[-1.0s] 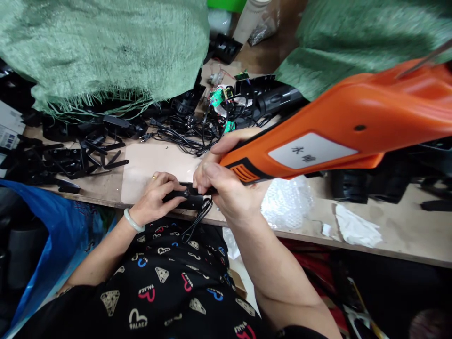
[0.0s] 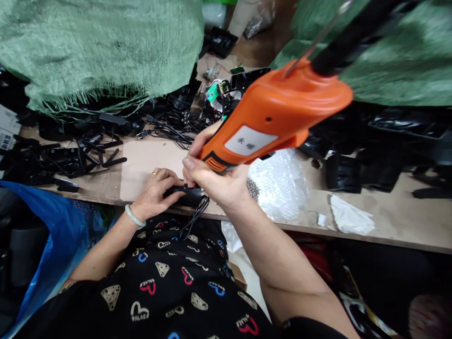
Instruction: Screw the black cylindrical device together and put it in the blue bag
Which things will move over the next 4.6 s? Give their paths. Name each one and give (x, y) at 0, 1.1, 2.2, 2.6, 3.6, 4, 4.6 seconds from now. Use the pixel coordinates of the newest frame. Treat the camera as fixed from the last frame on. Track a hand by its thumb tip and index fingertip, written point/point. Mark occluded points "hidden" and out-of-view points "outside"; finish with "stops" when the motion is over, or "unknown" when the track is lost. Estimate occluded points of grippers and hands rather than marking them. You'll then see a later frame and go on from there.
orange electric screwdriver: (254, 132) (206, 29) stops
black cylindrical device with cord: (184, 196) (177, 196) (184, 186) stops
small metal screw: hidden hidden hidden hidden hidden (264, 194) (236, 184)
left hand: (183, 193)/(185, 184) (165, 173)/(171, 179) (173, 192)/(181, 184) (175, 187)/(178, 178) stops
right hand: (178, 161)/(192, 151) (187, 209)/(189, 178) (183, 200)/(187, 174) (182, 197)/(187, 170) (247, 186)/(239, 187) (252, 184)/(248, 186) (237, 183)/(238, 177)

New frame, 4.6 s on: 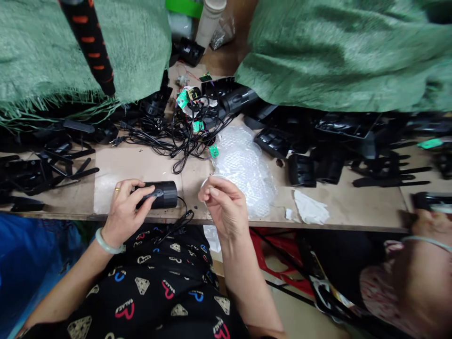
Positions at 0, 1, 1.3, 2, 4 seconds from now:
small metal screw: (208, 191) (156, 196) (156, 197) (156, 196) hidden
right hand: (208, 190)/(210, 185) (158, 196)/(157, 198) (159, 196)/(156, 199) (159, 195)/(158, 198) (180, 165)/(198, 162)

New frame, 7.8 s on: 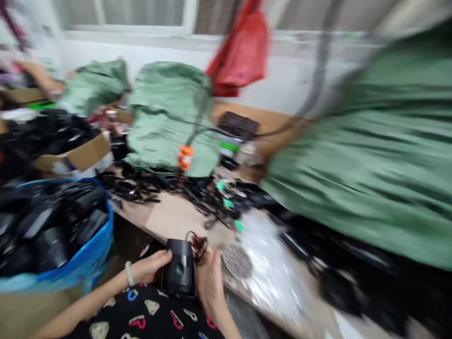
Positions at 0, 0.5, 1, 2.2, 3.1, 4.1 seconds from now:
black cylindrical device with cord: (179, 266) (183, 250) (166, 245) (58, 254) (59, 259) (16, 250)
blue plastic bag of black devices: (53, 235) (53, 235) (53, 235) (99, 218) (92, 216) (70, 227)
left hand: (175, 253)/(188, 260) (179, 240)/(183, 240) (149, 252)/(146, 245) (60, 290)/(64, 290) (40, 282)/(46, 298) outside/(6, 286)

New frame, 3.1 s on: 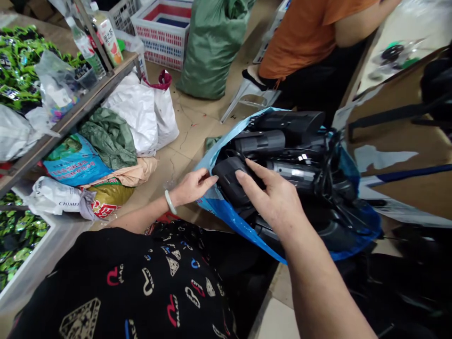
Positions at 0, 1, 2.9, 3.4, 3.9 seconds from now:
black cylindrical device with cord: (234, 179) (248, 142) (253, 144) stops
blue plastic bag of black devices: (286, 186) (302, 169) (255, 139) (260, 138) (265, 136)
left hand: (218, 178)/(206, 185) (228, 142)/(215, 154) unknown
right hand: (238, 172)/(244, 162) (236, 159)/(259, 130) (368, 122)/(347, 127) (408, 201)/(372, 197) (349, 314)/(348, 312)

